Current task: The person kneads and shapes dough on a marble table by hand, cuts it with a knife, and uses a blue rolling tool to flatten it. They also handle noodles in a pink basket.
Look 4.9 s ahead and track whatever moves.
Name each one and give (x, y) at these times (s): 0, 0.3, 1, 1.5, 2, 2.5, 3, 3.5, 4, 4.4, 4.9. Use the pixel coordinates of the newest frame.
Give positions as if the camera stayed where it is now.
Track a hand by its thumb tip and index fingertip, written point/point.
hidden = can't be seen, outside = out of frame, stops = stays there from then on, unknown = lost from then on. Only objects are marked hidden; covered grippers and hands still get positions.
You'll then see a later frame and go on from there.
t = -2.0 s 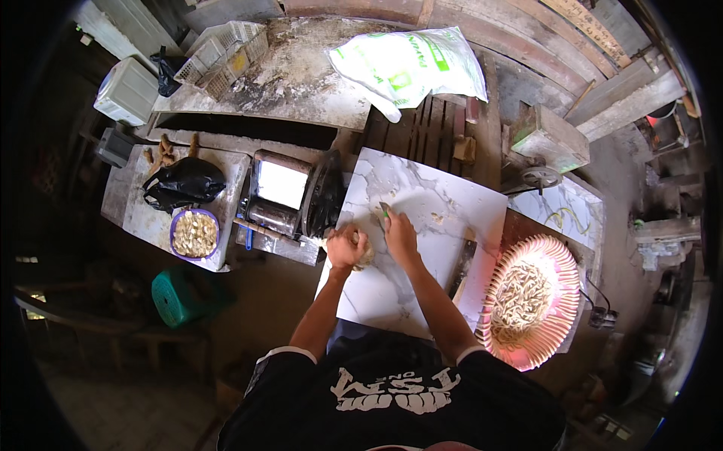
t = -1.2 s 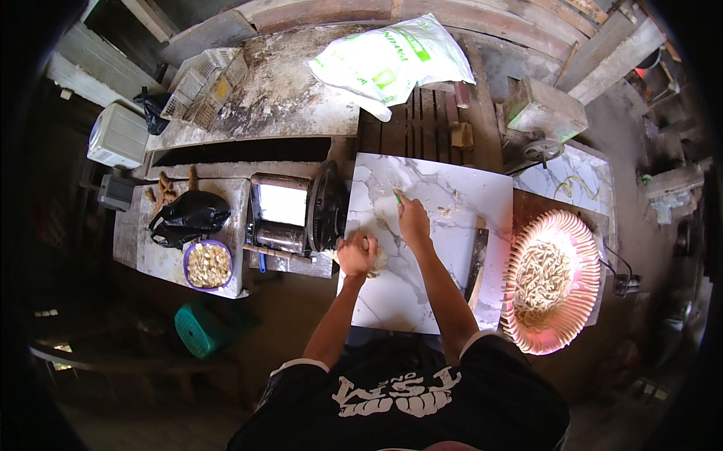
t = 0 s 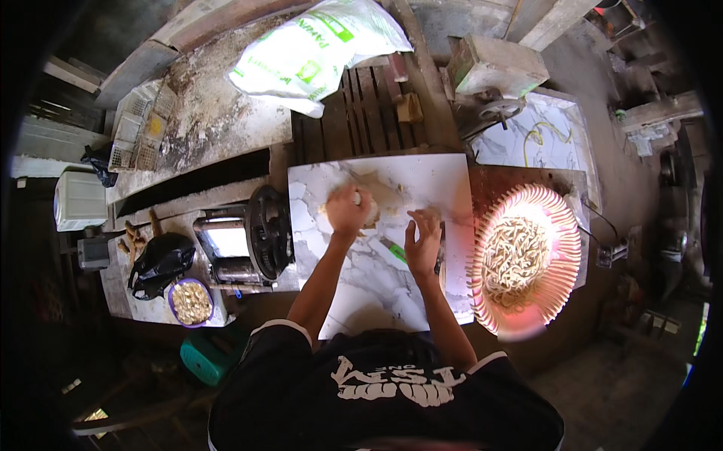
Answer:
lump of pale dough: (361, 210) (369, 213) (389, 205) (378, 195) (424, 170) (434, 182) stops
green utility knife: (395, 250) (395, 250) (395, 250) (395, 250) (395, 250) (395, 250) (408, 253) (398, 252) (531, 278) (555, 269) (569, 288)
large wooden-handled knife: (441, 257) (441, 257) (441, 257) (441, 257) (441, 257) (441, 257) (421, 241) (472, 271) (570, 291) (543, 229) (574, 286)
left hand: (364, 192)/(358, 190) (369, 191)/(362, 194) (400, 187)/(391, 190) (317, 200)/(326, 196) (356, 209)/(347, 192) (363, 220)/(361, 206) (393, 233)/(399, 222) (375, 223)/(371, 212) (452, 243)/(445, 235) (470, 238)/(468, 232) (481, 250)/(489, 243)
right hand: (413, 225)/(412, 215) (408, 226)/(406, 216) (409, 223)/(415, 208) (364, 202)/(373, 183) (407, 178)/(410, 158) (405, 219)/(416, 195) (417, 245)/(413, 221) (429, 220)/(430, 197) (502, 263)/(515, 249) (486, 215)/(494, 199) (495, 256)/(505, 244)

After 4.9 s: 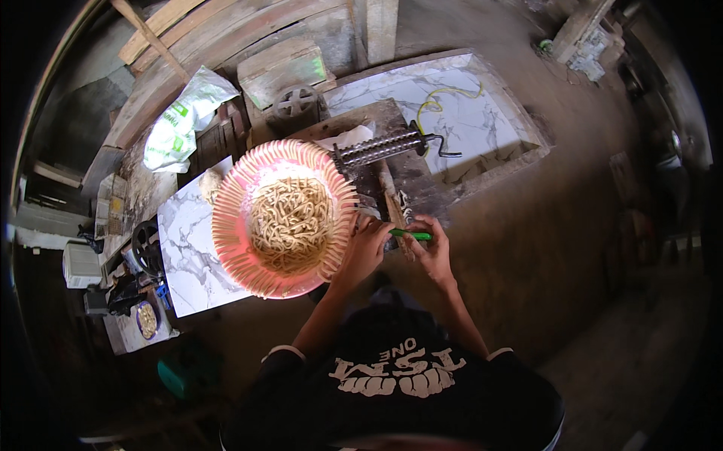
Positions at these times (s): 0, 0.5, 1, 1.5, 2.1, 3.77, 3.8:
green utility knife: (413, 236) (411, 193) (405, 203) stops
blue hand brush: (163, 293) (163, 293) (163, 293) (163, 293) (163, 293) (247, 270) (257, 267)
left hand: (387, 239)/(392, 229) (397, 236)/(399, 222) (335, 262)/(330, 249) (262, 301)/(262, 295) (256, 304)/(253, 303) (265, 273)/(280, 271) (264, 270)/(280, 269)
right hand: (409, 242)/(415, 226) (414, 228)/(413, 214) (397, 226)/(387, 216) (285, 264)/(275, 260) (256, 286)/(249, 283) (319, 278)/(310, 263) (326, 276)/(317, 262)

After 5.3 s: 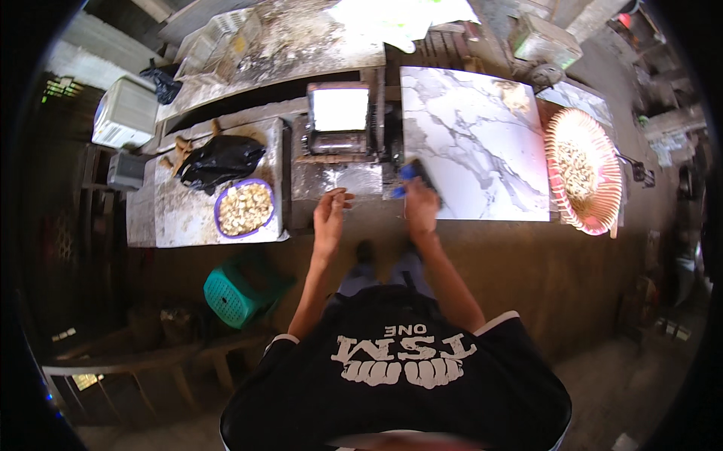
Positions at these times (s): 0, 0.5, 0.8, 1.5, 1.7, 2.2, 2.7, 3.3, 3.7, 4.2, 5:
blue hand brush: (411, 179) (481, 171) (485, 160) (432, 186) (412, 180) (410, 193) (439, 189) (435, 175) (439, 149) (408, 143) (499, 156)
left hand: (341, 198)/(346, 194) (358, 194)/(364, 190) (364, 177)/(369, 175) (344, 173)/(348, 169) (350, 186)/(355, 183) (350, 185)/(355, 181) (375, 166)/(379, 163) (381, 154)/(383, 153) (377, 165)/(379, 163) (360, 189)/(363, 184) (369, 178)/(374, 176)
right hand: (410, 201)/(408, 189) (468, 184)/(471, 171) (470, 190)/(473, 176) (420, 215)/(418, 205) (406, 200)/(413, 193) (407, 209)/(405, 204) (433, 221)/(426, 213) (426, 210)/(416, 200) (430, 189)/(424, 184) (404, 175)/(403, 171) (470, 175)/(471, 163)

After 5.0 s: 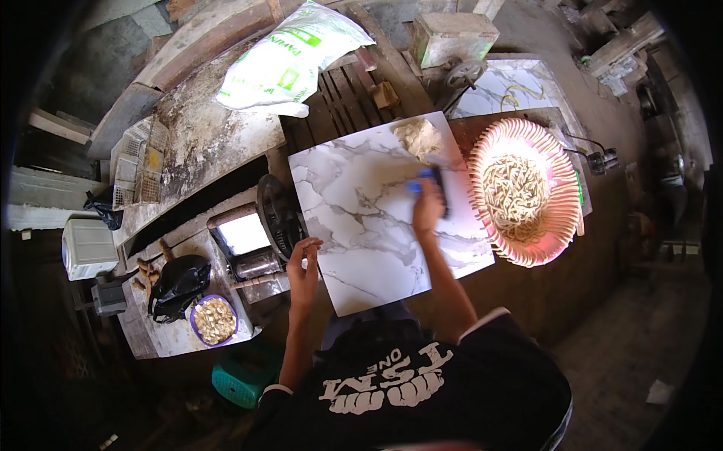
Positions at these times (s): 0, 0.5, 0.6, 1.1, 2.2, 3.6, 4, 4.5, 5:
blue hand brush: (427, 186) (414, 196) (333, 222) (348, 233) (389, 249) (294, 312) (291, 283) (296, 273) (264, 297)
left hand: (311, 250)/(315, 245) (316, 248)/(319, 241) (314, 251)/(316, 245) (310, 260)/(312, 252) (304, 271)/(304, 262) (293, 319)/(292, 312) (311, 305)/(309, 302) (306, 309)/(305, 305) (302, 284)/(302, 281)
right hand: (412, 201)/(409, 189) (405, 217)/(400, 204) (350, 237)/(341, 228) (363, 246)/(356, 233) (397, 241)/(391, 227) (314, 284)/(310, 277) (322, 269)/(313, 267) (331, 263)/(319, 260) (321, 266)/(321, 261)

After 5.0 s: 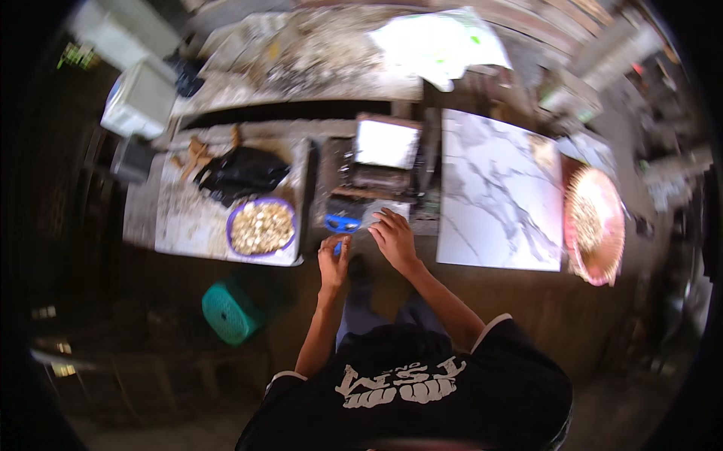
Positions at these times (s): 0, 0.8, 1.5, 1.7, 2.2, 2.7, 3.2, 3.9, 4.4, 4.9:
lump of pale dough: (543, 152) (497, 151) (489, 218) (490, 214) (485, 214) (490, 210) (494, 217) (468, 199) (475, 211) (483, 211)
left hand: (349, 242)/(349, 240) (440, 194)/(438, 187) (442, 206)/(438, 211) (445, 201)/(443, 212) (442, 198)/(437, 212) (453, 204)/(449, 202) (448, 213)/(444, 218) (414, 203)/(426, 199) (427, 220)/(426, 228) (434, 203)/(434, 203)
right hand: (374, 234)/(377, 229) (458, 166)/(483, 153) (452, 218)/(456, 209) (450, 210)/(455, 205) (450, 212)/(453, 214) (460, 202)/(462, 193) (456, 226)/(457, 226) (427, 186)/(429, 192) (443, 215)/(439, 226) (443, 213)/(450, 222)

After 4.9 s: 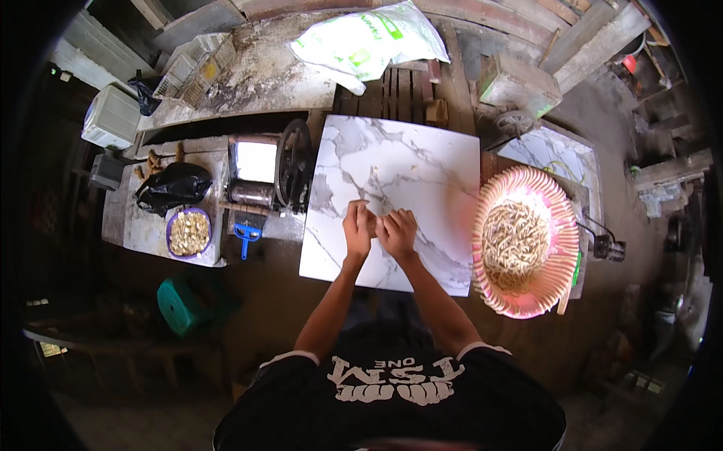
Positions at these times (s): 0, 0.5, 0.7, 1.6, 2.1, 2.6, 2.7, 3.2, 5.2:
lump of pale dough: (374, 224) (385, 226) (384, 236) (392, 243) (391, 222) (386, 227) (385, 229) (382, 220) (380, 218)
left hand: (369, 211)/(372, 211) (377, 221)/(384, 227) (377, 231)/(381, 239) (384, 239)/(387, 244) (383, 214)/(387, 218) (382, 219)/(378, 217) (381, 223)/(378, 224) (369, 195)/(370, 203) (373, 200)/(378, 200)
right hand: (379, 221)/(387, 230) (390, 225)/(391, 231) (389, 236)/(390, 240) (403, 242)/(403, 246) (399, 221)/(400, 225) (390, 222)/(393, 226) (390, 228)/(392, 235) (387, 200)/(391, 210) (386, 220)/(387, 207)

